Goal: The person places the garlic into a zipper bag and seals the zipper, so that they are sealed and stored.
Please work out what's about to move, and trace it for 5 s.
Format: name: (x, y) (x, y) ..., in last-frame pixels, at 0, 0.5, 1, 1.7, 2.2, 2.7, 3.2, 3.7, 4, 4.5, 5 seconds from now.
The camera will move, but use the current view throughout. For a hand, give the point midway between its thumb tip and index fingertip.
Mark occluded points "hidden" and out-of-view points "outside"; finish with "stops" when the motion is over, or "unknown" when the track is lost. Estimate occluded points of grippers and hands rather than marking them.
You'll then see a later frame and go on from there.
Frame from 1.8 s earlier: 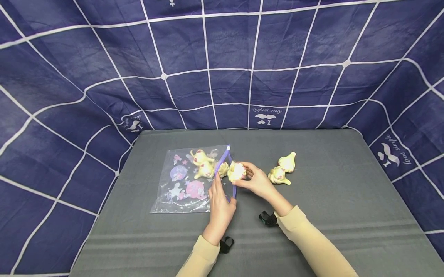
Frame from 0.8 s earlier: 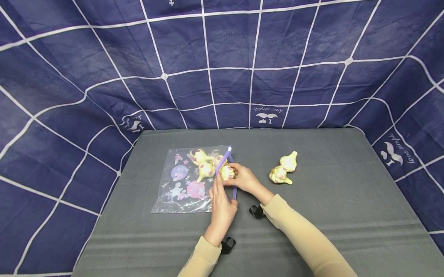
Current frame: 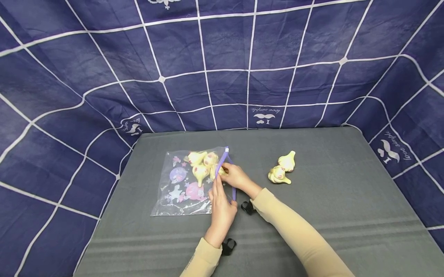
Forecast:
garlic bulb: (287, 162) (287, 162) (287, 162) (287, 162) (287, 162) (287, 162) (287, 162) (285, 160) (285, 159) (288, 158) (287, 152)
right hand: (216, 171) (213, 167) (216, 171) (258, 163) (285, 163) (299, 160) (294, 160) (288, 161) (287, 161) (289, 160) (288, 153)

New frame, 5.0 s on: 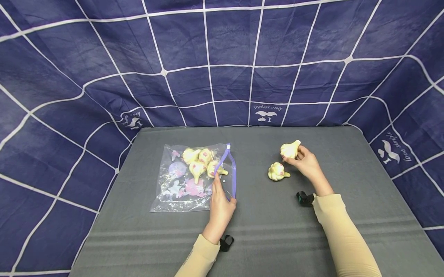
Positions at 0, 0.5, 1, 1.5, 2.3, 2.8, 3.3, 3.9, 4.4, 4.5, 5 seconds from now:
garlic bulb: (289, 150) (278, 146) (250, 155) (233, 169) (228, 182) (225, 179) (224, 179) (225, 179) (222, 176) (222, 175) (217, 173)
right hand: (289, 152) (276, 148) (247, 159) (232, 172) (222, 183) (219, 179) (219, 180) (221, 182) (219, 177) (218, 176) (215, 174)

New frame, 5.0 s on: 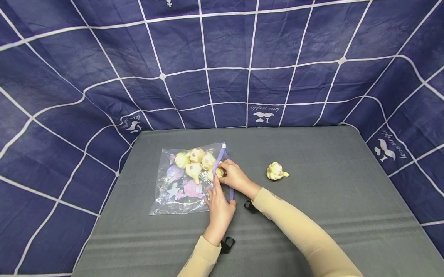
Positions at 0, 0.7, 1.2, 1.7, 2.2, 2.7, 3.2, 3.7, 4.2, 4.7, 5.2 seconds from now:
garlic bulb: (275, 172) (275, 172) (275, 172) (274, 171) (275, 171) (275, 171) (275, 171) (270, 165) (254, 158) (237, 163) (228, 177)
right hand: (214, 175) (242, 167) (275, 162) (276, 169) (274, 171) (273, 170) (273, 170) (268, 166) (252, 158) (234, 164) (224, 178)

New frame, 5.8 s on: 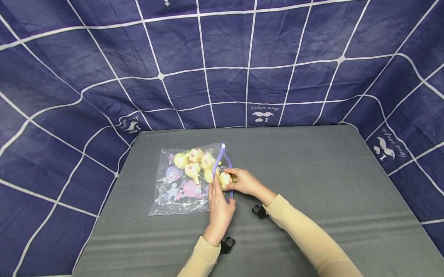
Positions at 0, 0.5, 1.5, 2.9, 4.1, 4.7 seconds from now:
garlic bulb: (225, 180) (221, 175) (212, 170) (216, 171) stops
left hand: (220, 189) (221, 189) (220, 189) (226, 187) (229, 189) (217, 151)
right hand: (221, 180) (217, 175) (213, 167) (232, 155) (232, 148) (225, 147)

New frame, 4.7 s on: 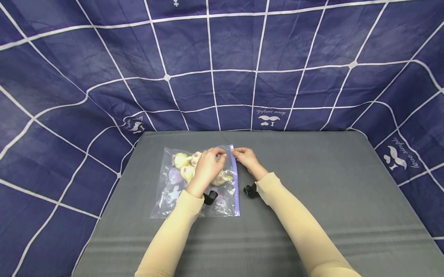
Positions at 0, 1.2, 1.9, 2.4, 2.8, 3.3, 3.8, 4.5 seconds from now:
left hand: (223, 155) (226, 145) (221, 140) (225, 140) stops
right hand: (230, 151) (226, 148) (226, 151) (230, 159) (230, 158) (232, 163) (234, 167) (233, 167)

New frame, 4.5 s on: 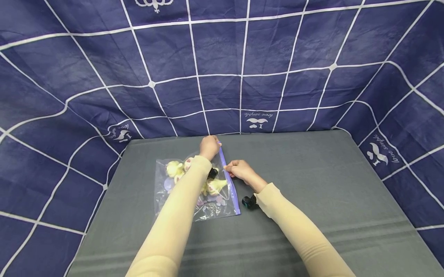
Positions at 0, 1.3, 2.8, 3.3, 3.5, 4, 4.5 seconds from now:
left hand: (216, 145) (223, 164) (222, 165) (223, 167) (223, 169) (215, 162) (219, 164)
right hand: (223, 171) (224, 171) (225, 173) (226, 174) (225, 173) (225, 186) (231, 209)

